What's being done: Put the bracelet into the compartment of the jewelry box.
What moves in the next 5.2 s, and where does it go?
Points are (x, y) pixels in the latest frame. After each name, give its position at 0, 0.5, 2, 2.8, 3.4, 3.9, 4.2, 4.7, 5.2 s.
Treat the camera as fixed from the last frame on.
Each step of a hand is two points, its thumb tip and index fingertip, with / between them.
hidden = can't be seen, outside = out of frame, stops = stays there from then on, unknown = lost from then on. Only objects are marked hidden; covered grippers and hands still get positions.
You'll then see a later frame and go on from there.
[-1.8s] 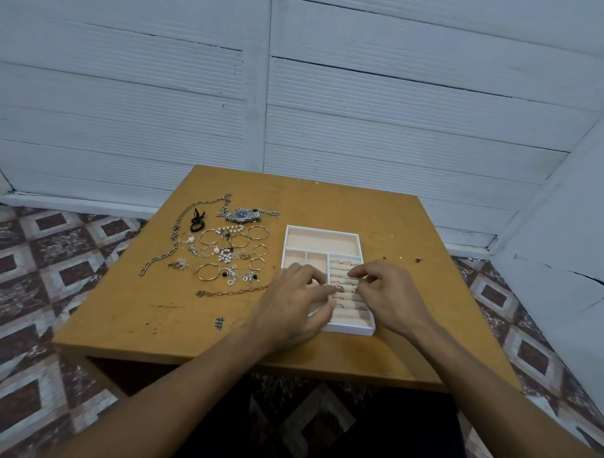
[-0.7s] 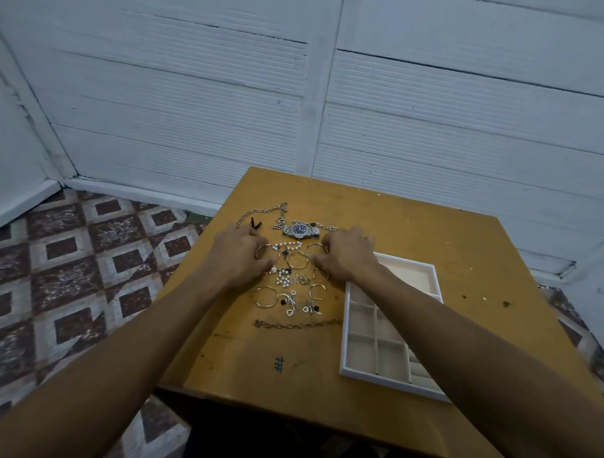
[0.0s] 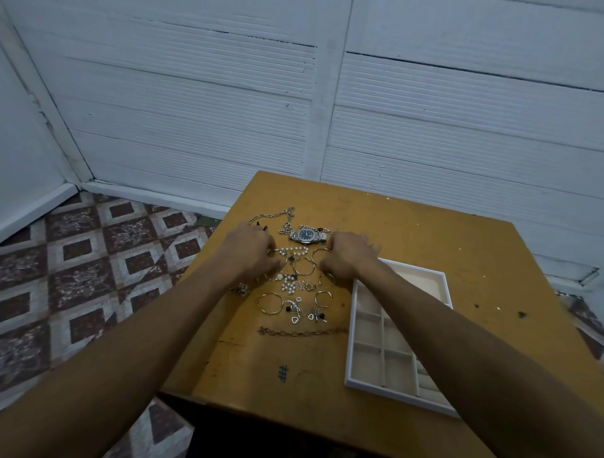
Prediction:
large gold hoop earring: (275, 259) (278, 263) (271, 265) (384, 267) (405, 276) (409, 279) (416, 282) (426, 290) (428, 291)
large gold hoop earring: (322, 256) (325, 254) (330, 257) (420, 284) (422, 289) stops
left hand: (288, 259)/(274, 245) (291, 263)/(268, 259) (268, 255)/(270, 252) (364, 254)/(374, 260) (388, 259)/(396, 263) (397, 262)/(403, 265) (403, 269)/(412, 274) (412, 278)/(412, 276) (413, 284)/(413, 282)
right hand: (319, 259)/(328, 248) (319, 258)/(330, 241) (340, 243)/(333, 245) (438, 274)/(426, 277) (437, 280)/(424, 280) (440, 280)/(428, 278) (441, 281)/(433, 286) (459, 278)/(448, 281) (463, 280)/(449, 281)

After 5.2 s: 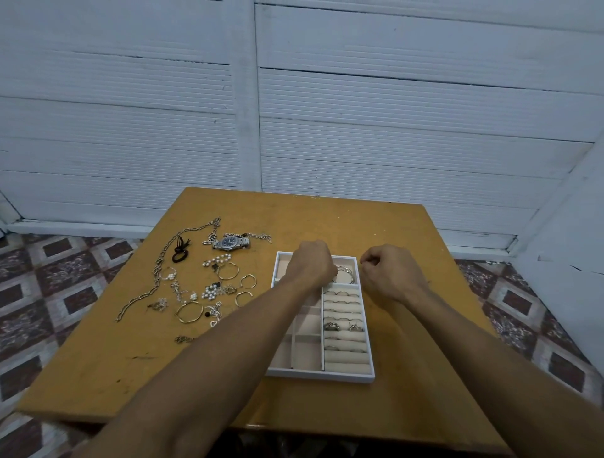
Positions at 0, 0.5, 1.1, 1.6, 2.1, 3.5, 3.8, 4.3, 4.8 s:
medium gold hoop earring: (190, 312) (190, 312) (191, 311) (192, 311) (189, 310) (194, 298) (221, 289) (279, 271) (309, 269)
medium gold hoop earring: (227, 270) (227, 270) (227, 270) (225, 269) (226, 270) (234, 263) (255, 259) (335, 268) (339, 275)
left hand: (329, 271)/(330, 270) (322, 261)/(326, 259) (205, 294)/(204, 287) (197, 307)/(194, 307) (189, 297)/(189, 296) (191, 290)/(196, 291) (215, 287)/(216, 288) (265, 267)/(268, 269) (300, 262)/(302, 263)
right hand: (367, 260)/(357, 264) (355, 260)/(346, 261) (250, 271)/(246, 255) (219, 265)/(232, 261) (232, 263)/(230, 263) (247, 248)/(242, 255) (267, 250)/(263, 257) (347, 256)/(339, 264) (352, 256)/(345, 262)

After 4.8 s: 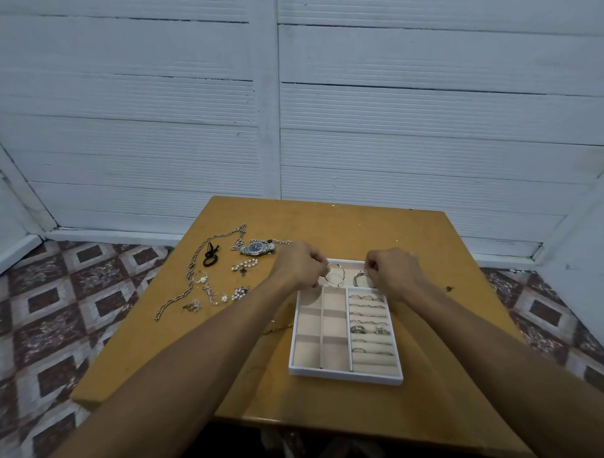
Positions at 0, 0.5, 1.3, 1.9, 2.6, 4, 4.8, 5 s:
medium gold hoop earring: (334, 274) (348, 276) (366, 278) (370, 280) hidden (361, 280) hidden hidden
small hoop earring: (276, 286) (276, 286) (276, 286) (276, 286) hidden hidden (289, 264) (318, 262)
small hoop earring: (271, 301) (271, 301) (271, 301) (271, 301) hidden (274, 298) (263, 291) (272, 292)
left hand: (326, 267)/(327, 267) (340, 267)/(343, 269) (358, 273)/(361, 273) (363, 273)/(365, 272) (312, 270)/(314, 263) (281, 297)/(272, 288) (269, 284)/(262, 285) (276, 283)/(269, 284)
right hand: (376, 261)/(368, 267) (373, 265)/(366, 270) (392, 265)/(385, 261) (392, 267)/(386, 264) (327, 272)/(324, 262) (287, 272)/(285, 273) (291, 249)/(287, 253) (317, 249)/(315, 256)

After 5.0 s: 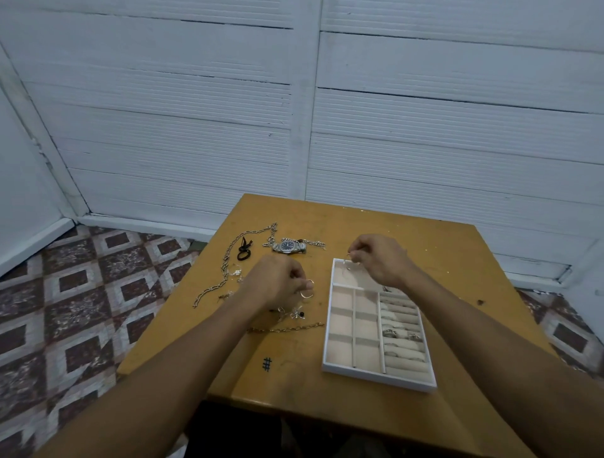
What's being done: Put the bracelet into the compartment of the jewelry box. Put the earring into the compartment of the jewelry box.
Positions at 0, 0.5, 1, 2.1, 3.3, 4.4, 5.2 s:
small hoop earring: (352, 264) (393, 282) (389, 285) (398, 287) stops
small hoop earring: (306, 290) (342, 285) (348, 284) (399, 287) hidden (390, 285) (390, 285)
left hand: (311, 281)/(304, 282) (350, 275)/(341, 274) (358, 274)/(352, 272) (393, 276)/(393, 278) (298, 259)/(298, 254) (238, 264)/(235, 263) (236, 264)/(236, 262)
right hand: (352, 252)/(350, 258) (402, 266)/(392, 273) (399, 271)/(392, 278) (431, 287)/(427, 280) (340, 267)/(336, 257) (246, 282)/(254, 279) (247, 280)/(249, 277)

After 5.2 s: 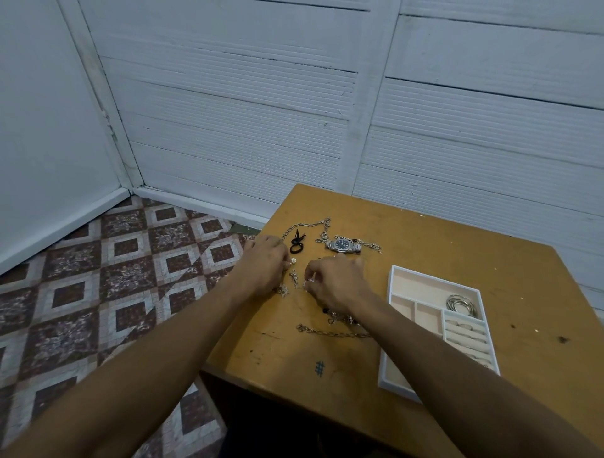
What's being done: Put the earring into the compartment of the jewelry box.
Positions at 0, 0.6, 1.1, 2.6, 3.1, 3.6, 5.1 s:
white flower earring: (292, 261) (294, 261) (351, 278) (416, 315) (434, 322) (437, 324) hidden
white flower earring: (310, 281) (318, 282) (400, 286) (420, 315) (434, 324) stops
left hand: (291, 258)/(290, 255) (290, 245)/(289, 249) (341, 261)/(348, 260) (408, 300)/(412, 300) (424, 305)/(430, 307) (430, 308)/(433, 310) (315, 278)/(317, 268)
right hand: (302, 276)/(304, 273) (318, 268)/(315, 269) (402, 280)/(398, 282) (435, 308)/(430, 308) (467, 305)/(456, 301) (474, 306)/(464, 304) (337, 263)/(332, 253)

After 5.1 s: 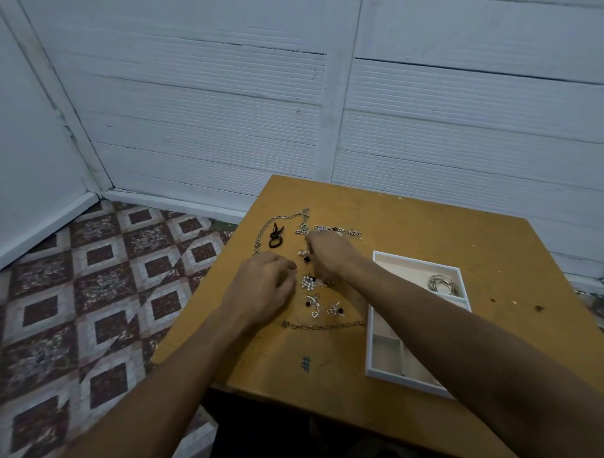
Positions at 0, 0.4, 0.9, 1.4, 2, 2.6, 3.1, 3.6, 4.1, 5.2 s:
pearl bead bracelet: (306, 253) (309, 254) (316, 251) (330, 240) (359, 241) (367, 276) (376, 308) (379, 312) (388, 331) (386, 333)
left hand: (296, 271)/(297, 261) (300, 269)/(301, 260) (301, 245)/(309, 239) (303, 224)/(333, 234) (359, 252)/(370, 252) (365, 263)/(377, 262) (366, 273)/(389, 290) (366, 274)/(392, 295) (377, 273)/(389, 291) (291, 276)/(302, 288)
right hand: (317, 254)/(312, 244) (320, 248)/(311, 251) (321, 234)/(310, 230) (339, 201)/(323, 197) (376, 214)/(363, 213) (382, 258)/(380, 255) (385, 295)/(383, 293) (380, 308)/(378, 306) (390, 313)/(388, 313) (365, 318)/(365, 317)

